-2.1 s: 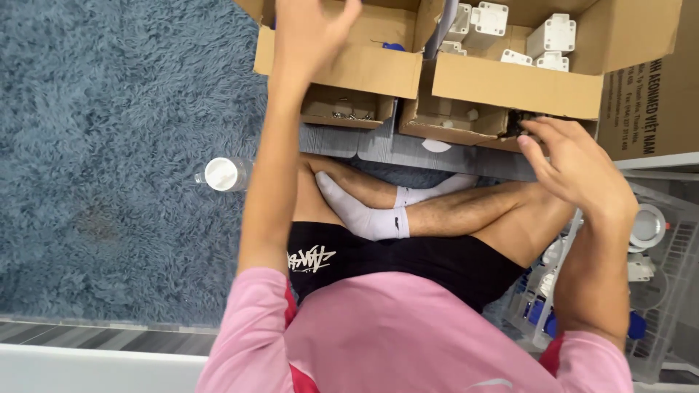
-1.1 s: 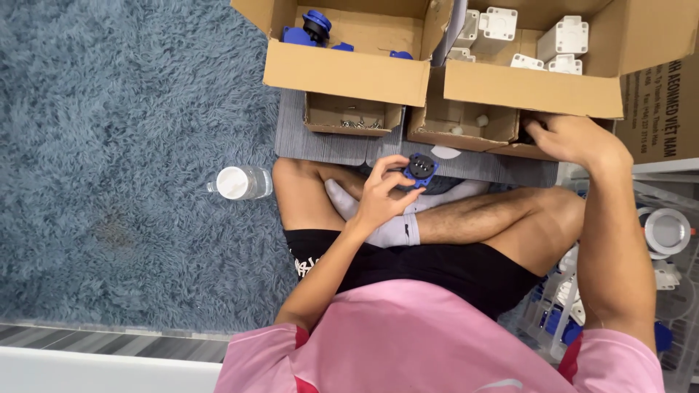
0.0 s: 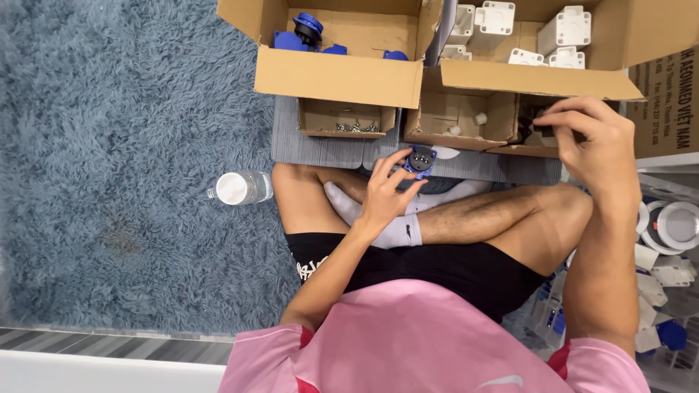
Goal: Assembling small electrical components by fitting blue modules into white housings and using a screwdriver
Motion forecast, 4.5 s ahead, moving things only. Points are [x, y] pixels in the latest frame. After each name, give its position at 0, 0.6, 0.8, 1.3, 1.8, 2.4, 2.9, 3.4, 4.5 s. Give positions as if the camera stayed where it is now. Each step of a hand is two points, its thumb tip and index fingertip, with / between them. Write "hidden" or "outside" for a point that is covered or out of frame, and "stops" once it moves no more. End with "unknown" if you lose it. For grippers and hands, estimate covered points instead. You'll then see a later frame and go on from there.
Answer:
thin black gasket: hidden hidden hidden [517, 143] [529, 163] [431, 168] [424, 161] [423, 153] [420, 159]
left hand: [425, 180]/[414, 179] [420, 176]/[409, 175] [420, 175]/[409, 175] [419, 175]/[408, 175] [423, 177]/[410, 175] [418, 174]/[417, 157] [409, 164]/[417, 161] [407, 156]/[418, 155] [413, 167]/[413, 167]
right hand: [564, 120]/[538, 124] [553, 119]/[536, 120] [548, 118]/[537, 118] [538, 133]/[540, 130] [538, 155]/[547, 157] [445, 172]/[447, 167] [437, 166]/[437, 164] [436, 161]/[434, 159] [433, 166]/[430, 166]

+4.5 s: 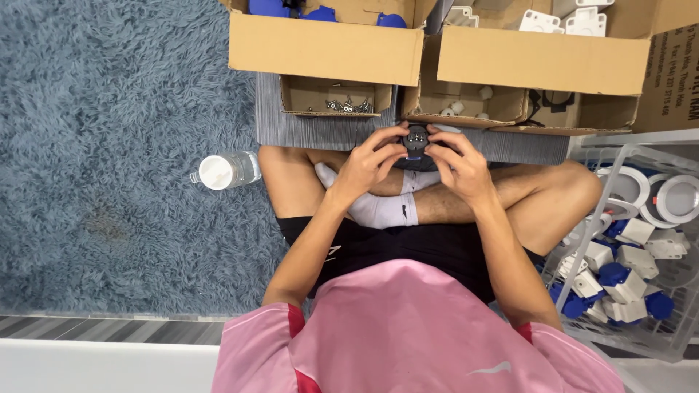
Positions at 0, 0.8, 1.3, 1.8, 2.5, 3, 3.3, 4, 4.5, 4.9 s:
blue socket module with black core: [415, 142] [408, 153] [427, 166] [439, 165] [440, 159] [383, 157] [365, 164] [363, 165] [389, 185] [409, 188]
thin black gasket: [415, 142] [408, 153] [427, 166] [439, 165] [440, 159] [382, 158] [364, 164] [363, 165] hidden hidden
white plastic housing: outside outside outside hidden hidden hidden hidden [545, 74] [423, 188] [432, 186]
left hand: [407, 151]/[407, 151] [418, 172]/[402, 151] [427, 182]/[423, 159] [441, 187]/[432, 152] [438, 185]/[431, 145] [389, 177]/[369, 144] [374, 178]/[358, 145] [375, 184]/[359, 141] [400, 216]/[383, 159] [418, 216]/[409, 166]
right hand: [429, 149]/[425, 149] [429, 157]/[424, 152] [442, 150]/[441, 146] [459, 145]/[462, 140] [491, 132]/[488, 124] unknown

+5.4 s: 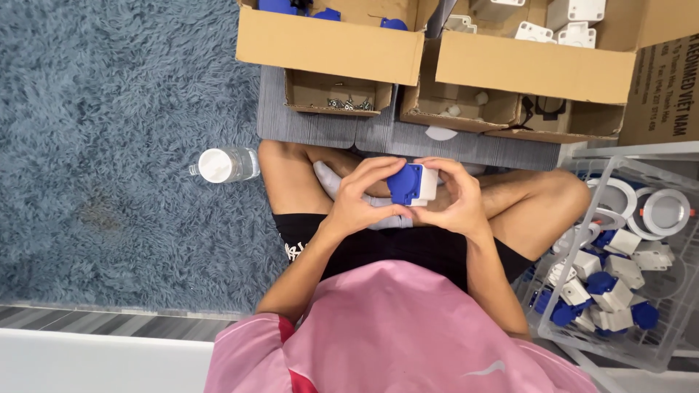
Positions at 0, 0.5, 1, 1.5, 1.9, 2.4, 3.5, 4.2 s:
blue socket module with black core: [405, 184] [379, 196] [374, 200] [364, 197] [366, 194] [358, 176] [397, 175] [390, 197]
white plastic housing: [425, 184] [392, 184] [383, 180] [377, 182] [380, 180] [376, 164] [403, 151] [391, 176]
small white plug: hidden hidden hidden hidden hidden [455, 114] [431, 160] hidden
left hand: [410, 214]/[402, 163] [384, 202]/[384, 163] [394, 209]/[383, 160] [369, 199]/[372, 164] [369, 196]/[374, 165] [360, 176]/[360, 148] [416, 186]/[392, 131] [406, 207]/[382, 160]
right hand: [405, 211]/[426, 165] [406, 212]/[411, 162] [430, 103]/[439, 96] [420, 78]/[430, 69] [429, 87]/[428, 71] [449, 128]/[448, 110] [426, 165]/[433, 158] [422, 190]/[415, 175]

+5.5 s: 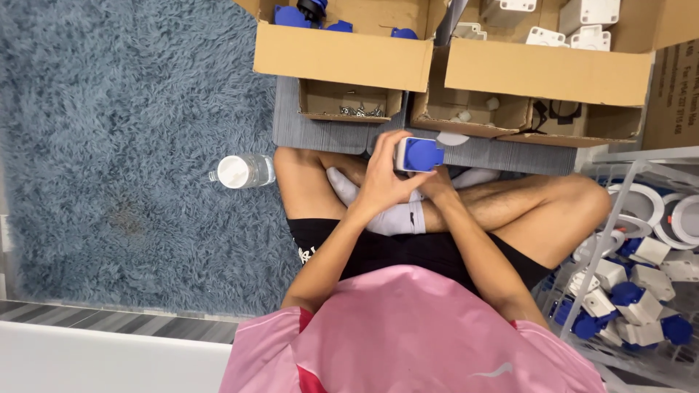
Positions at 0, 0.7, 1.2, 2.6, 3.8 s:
blue socket module with black core: [423, 155] [417, 146] stops
orange-handled screwdriver: hidden hidden [513, 209] [474, 156] [507, 186]
small metal screw: hidden hidden hidden [351, 140] [391, 184]
left hand: [432, 175]/[408, 134] [432, 164]/[402, 126] [427, 167]/[387, 127] [357, 169]/[352, 146] [391, 184]/[393, 180]
right hand: [417, 168]/[427, 169] [433, 170]/[436, 165] [541, 213]/[565, 201] [514, 170]/[549, 156] [535, 190]/[584, 166]

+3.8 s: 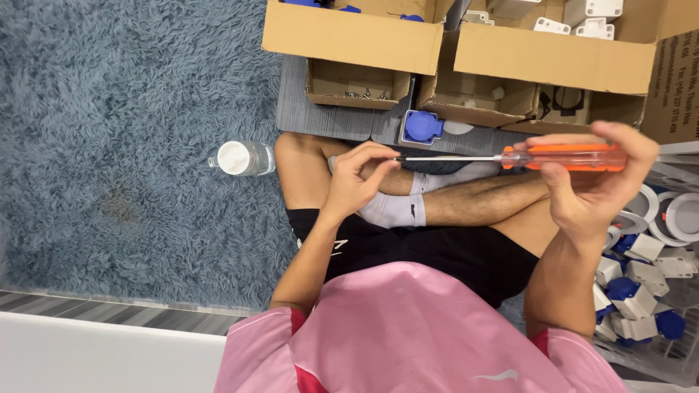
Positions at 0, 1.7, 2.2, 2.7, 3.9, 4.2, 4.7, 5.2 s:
orange-handled screwdriver: [519, 158] hidden [482, 71] [483, 73] [478, 71] stops
small metal screw: [399, 159] hidden [441, 119] hidden hidden hidden hidden hidden
left hand: [397, 163]/[399, 159] [438, 147]/[422, 117] stops

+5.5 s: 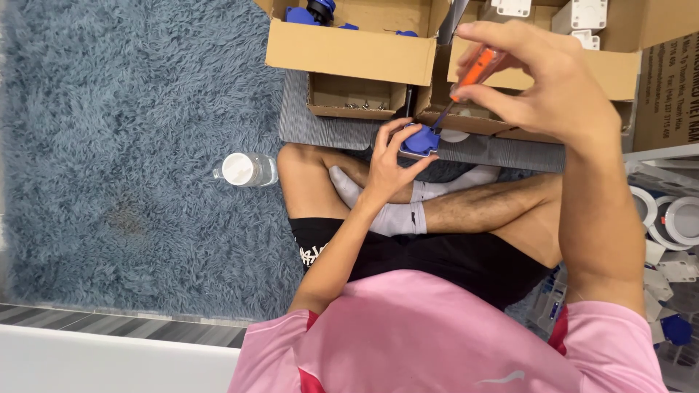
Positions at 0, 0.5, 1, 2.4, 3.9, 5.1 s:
orange-handled screwdriver: [464, 84] [465, 87] [463, 90] [457, 95] [406, 93] [507, 180]
left hand: [435, 156]/[418, 126] [435, 157]/[419, 127] [435, 157]/[419, 126] [435, 157]/[419, 127] [433, 155]/[419, 128] [387, 165]/[390, 145]
right hand: [457, 94]/[460, 31] [469, 89]/[462, 40] [438, 104]/[455, 45] [466, 100]/[454, 67] [411, 111]/[440, 95] [539, 193]/[568, 188]

